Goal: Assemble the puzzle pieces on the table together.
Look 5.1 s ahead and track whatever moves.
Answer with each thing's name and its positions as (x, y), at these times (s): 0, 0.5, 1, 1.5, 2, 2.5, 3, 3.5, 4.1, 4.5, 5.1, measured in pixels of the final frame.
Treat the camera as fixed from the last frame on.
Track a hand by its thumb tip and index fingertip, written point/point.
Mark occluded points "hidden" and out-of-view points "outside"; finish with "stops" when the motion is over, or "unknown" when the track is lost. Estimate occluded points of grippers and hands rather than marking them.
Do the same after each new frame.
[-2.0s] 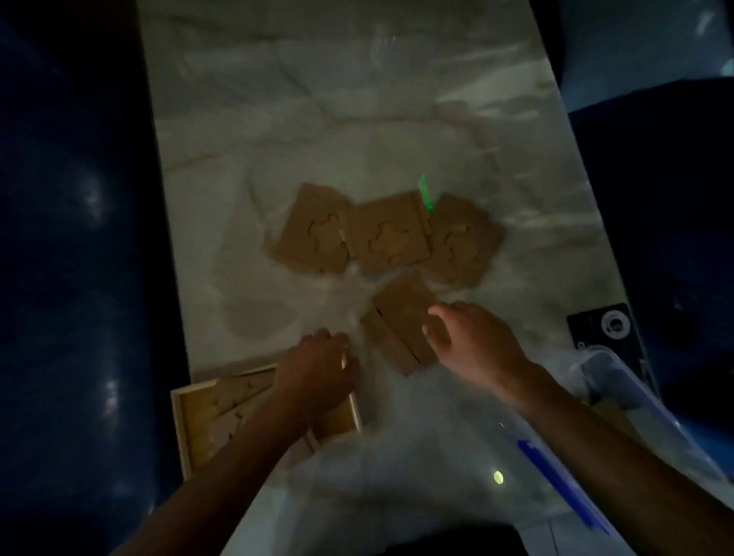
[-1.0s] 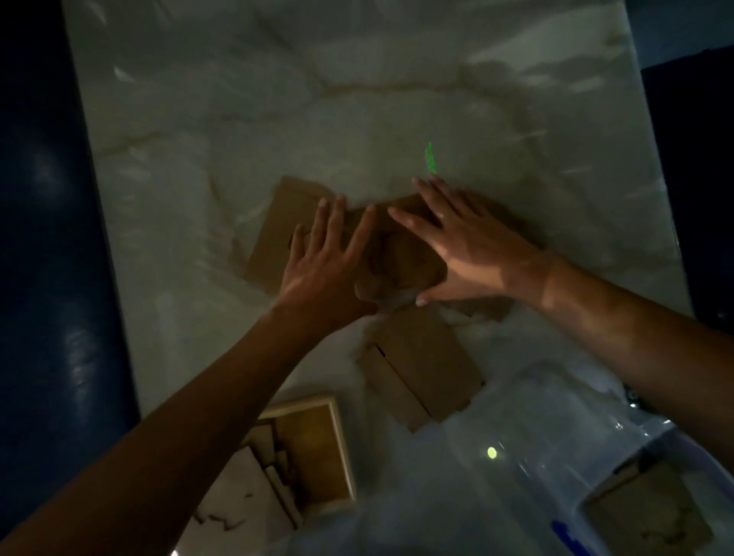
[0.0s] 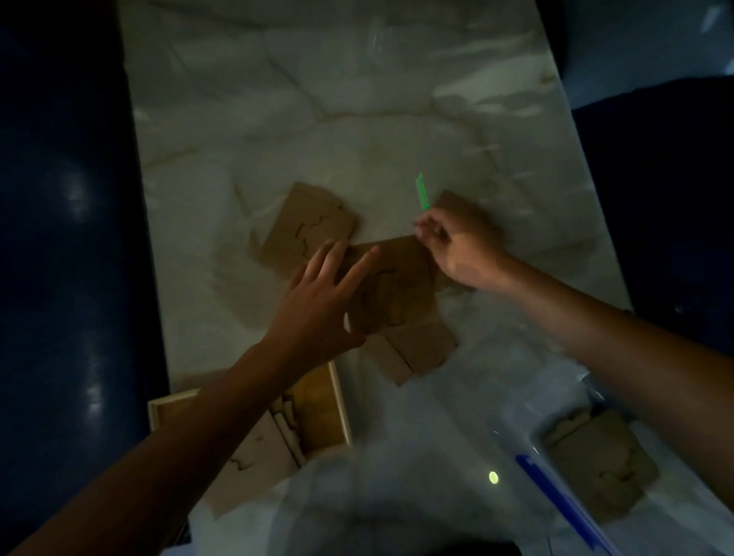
brown cardboard puzzle piece: (390, 284) (408, 374) (410, 429) (391, 475) (399, 516) (393, 513) (402, 466) (419, 489) stops
left hand: (369, 343)/(370, 247) (393, 448)/(375, 330) (378, 463)/(355, 395) (353, 467)/(357, 448) (379, 484)/(390, 473) (366, 471)/(359, 458) (351, 471)/(349, 466) (365, 484)/(365, 478) (392, 492)/(374, 467) (408, 538)/(396, 480) (413, 530)/(401, 470)
right hand: (415, 226)/(417, 228) (437, 311)/(433, 308) (461, 380)/(456, 379) (438, 464)/(438, 456) (394, 476)/(391, 441) (411, 457)/(411, 459) (452, 438)/(450, 428) (457, 465)/(457, 463) (448, 486)/(454, 439) (443, 534)/(433, 473) outside/(428, 489)

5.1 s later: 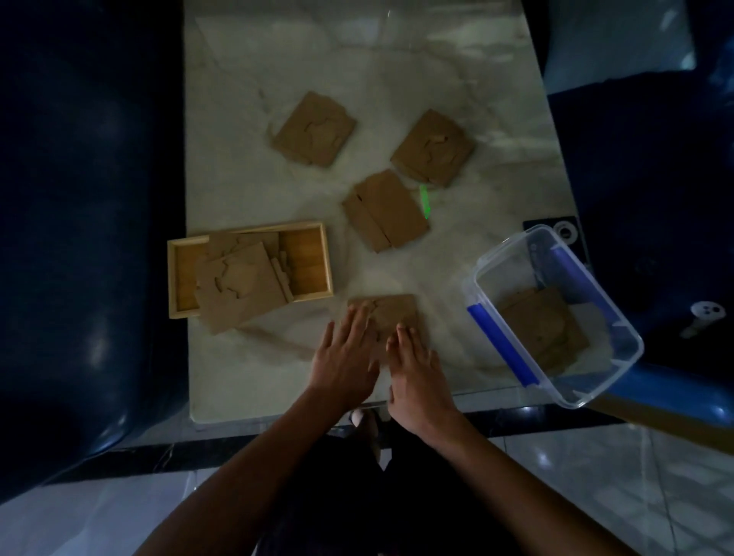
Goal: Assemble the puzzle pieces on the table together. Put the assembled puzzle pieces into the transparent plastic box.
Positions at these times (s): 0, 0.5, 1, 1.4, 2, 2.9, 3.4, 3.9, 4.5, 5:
brown cardboard puzzle piece: (385, 211) (385, 211) (385, 211) (385, 211) (385, 211) (384, 205) (386, 207) (392, 229) (383, 252) (380, 266)
left hand: (377, 364)/(372, 316) (388, 367)/(373, 317) (375, 347)/(367, 308) (375, 345)/(368, 306) (380, 331)/(372, 306) (359, 241)/(368, 210) (359, 250)/(366, 216) (378, 236)/(378, 223) (385, 221)/(372, 219) (360, 245)/(365, 248)
right hand: (383, 393)/(393, 333) (391, 358)/(388, 311) (388, 342)/(390, 305) (388, 336)/(392, 300) (389, 321)/(392, 299) (368, 248)/(385, 218) (376, 260)/(381, 222) (389, 254)/(391, 230) (404, 226)/(401, 224) (398, 240)/(394, 239)

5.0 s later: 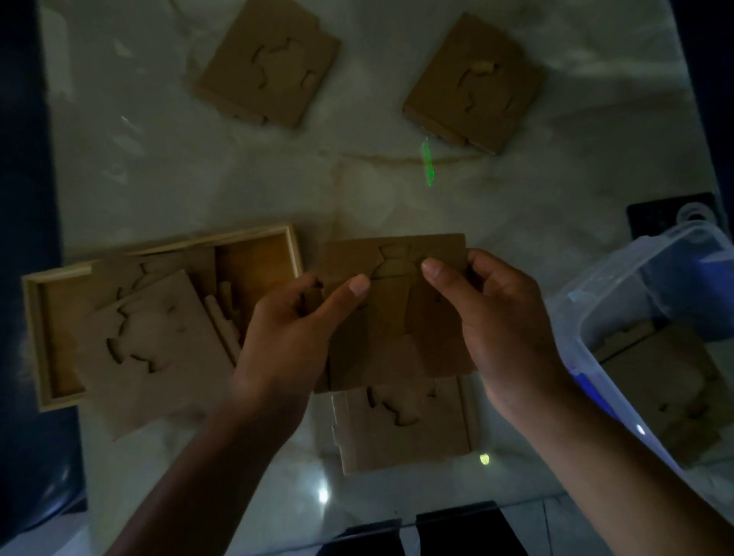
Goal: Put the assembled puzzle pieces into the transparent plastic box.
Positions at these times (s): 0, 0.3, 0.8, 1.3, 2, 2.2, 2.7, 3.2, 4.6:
brown cardboard puzzle piece: (396, 312) (376, 330) (366, 337) (374, 374) (405, 428) (403, 419) (400, 407) (401, 405) (397, 397)
left hand: (356, 286)/(366, 284) (329, 301)/(340, 303) (302, 323)/(331, 327) (315, 363)/(332, 363) (363, 430)/(352, 413) (368, 435)/(341, 401) (408, 474)/(332, 383) (395, 473)/(329, 389) (375, 427)/(382, 379)
right hand: (429, 265)/(421, 263) (418, 277)/(406, 280) (408, 285)/(410, 283) (395, 402)/(410, 309) (440, 493)/(437, 374) (435, 483)/(443, 380) (428, 478)/(436, 379) (426, 465)/(438, 377) (423, 454)/(433, 393)

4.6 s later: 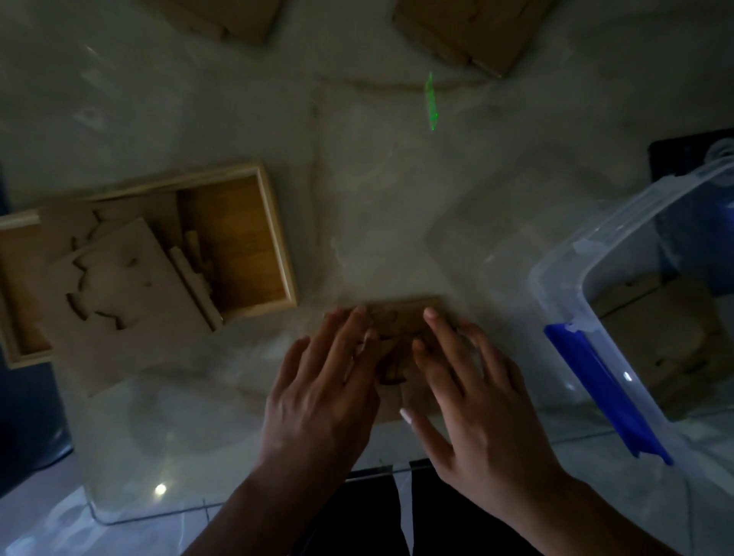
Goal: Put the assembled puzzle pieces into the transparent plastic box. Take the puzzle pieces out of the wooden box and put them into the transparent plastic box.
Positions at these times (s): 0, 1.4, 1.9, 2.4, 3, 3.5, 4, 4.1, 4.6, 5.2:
brown cardboard puzzle piece: (470, 26) outside outside outside outside outside (426, 6) (414, 56) (367, 215) (315, 343)
left hand: (361, 381)/(368, 334) (475, 46)/(465, 5) outside outside outside outside (362, 33)/(362, 39) (359, 61)/(359, 67) (310, 141)/(339, 173) (264, 263)/(302, 281)
right hand: (408, 408)/(422, 348) outside (484, 61)/outside (499, 72)/outside (521, 68)/outside (479, 47)/outside (470, 74)/(496, 11) (481, 71)/(483, 44) (437, 150)/(441, 219) (361, 387)/(383, 277)

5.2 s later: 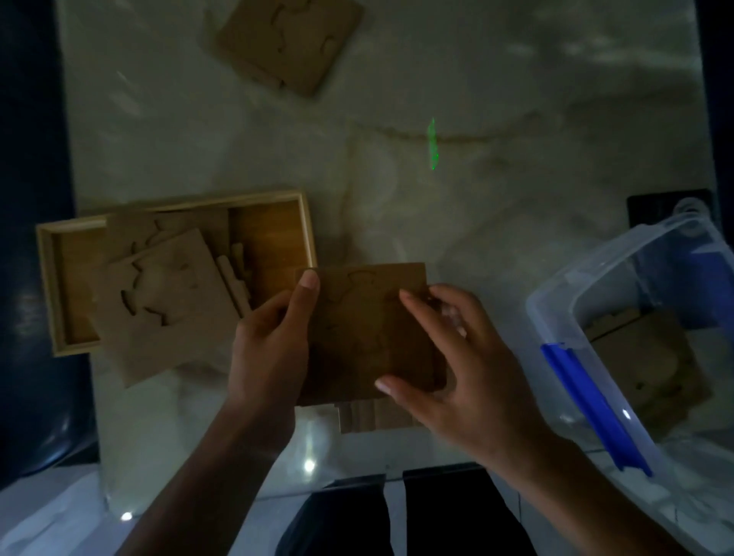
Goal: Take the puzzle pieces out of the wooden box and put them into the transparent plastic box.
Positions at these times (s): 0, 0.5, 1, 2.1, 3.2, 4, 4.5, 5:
brown cardboard puzzle piece: (367, 332) (381, 371) (404, 378) (400, 371) stops
left hand: (311, 272)/(337, 291) (336, 371)/(327, 331) (392, 456)/(362, 356) (374, 447)/(351, 352) (367, 444)/(349, 355) (375, 421)/(360, 360) (373, 421)/(374, 353) (389, 396)/(393, 337)
right hand: (384, 385)/(406, 292) (404, 437)/(412, 350) (423, 442)/(437, 363) (425, 439)/(432, 363) (435, 438)/(433, 367) (421, 408)/(430, 365) (419, 397)/(424, 333) (406, 383)/(415, 317)

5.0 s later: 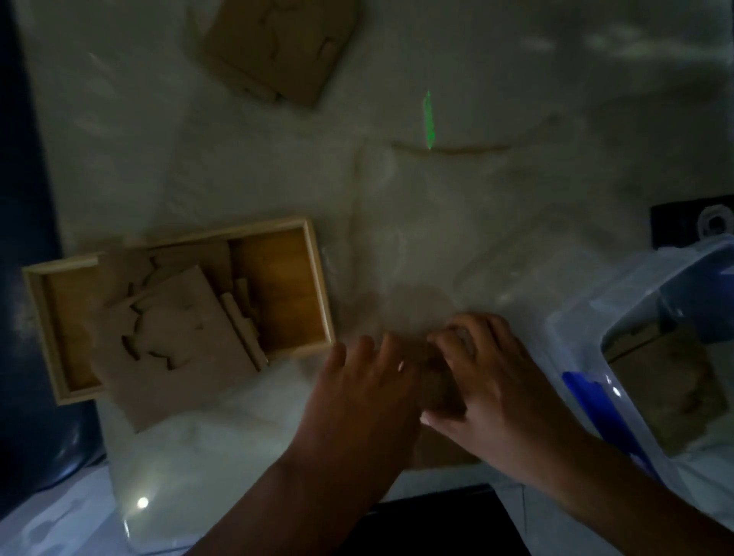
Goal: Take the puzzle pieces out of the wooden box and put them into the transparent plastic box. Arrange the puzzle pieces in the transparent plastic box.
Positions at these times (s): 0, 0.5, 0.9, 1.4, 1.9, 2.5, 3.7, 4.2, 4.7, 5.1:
brown cardboard puzzle piece: (282, 44) (282, 44) (303, 56) (310, 59) (352, 95) (366, 152) (408, 169) (418, 276) (411, 388) (407, 385)
left hand: (407, 434)/(409, 373) (337, 124)/(316, 101) (317, 83)/outside (327, 81)/outside (317, 22)/outside (314, 10)/(331, 49) (344, 181)/(358, 141) (379, 290)/(385, 275) (369, 407)/(368, 400) (374, 416)/(350, 395)
right hand: (424, 418)/(430, 348) (348, 160)/(354, 127) (341, 56)/(362, 2) (330, 21)/(358, 3) outside (334, 10)/outside (487, 155)/(480, 121) (521, 288)/(516, 277) (477, 418)/(491, 379) (467, 412)/(483, 372)

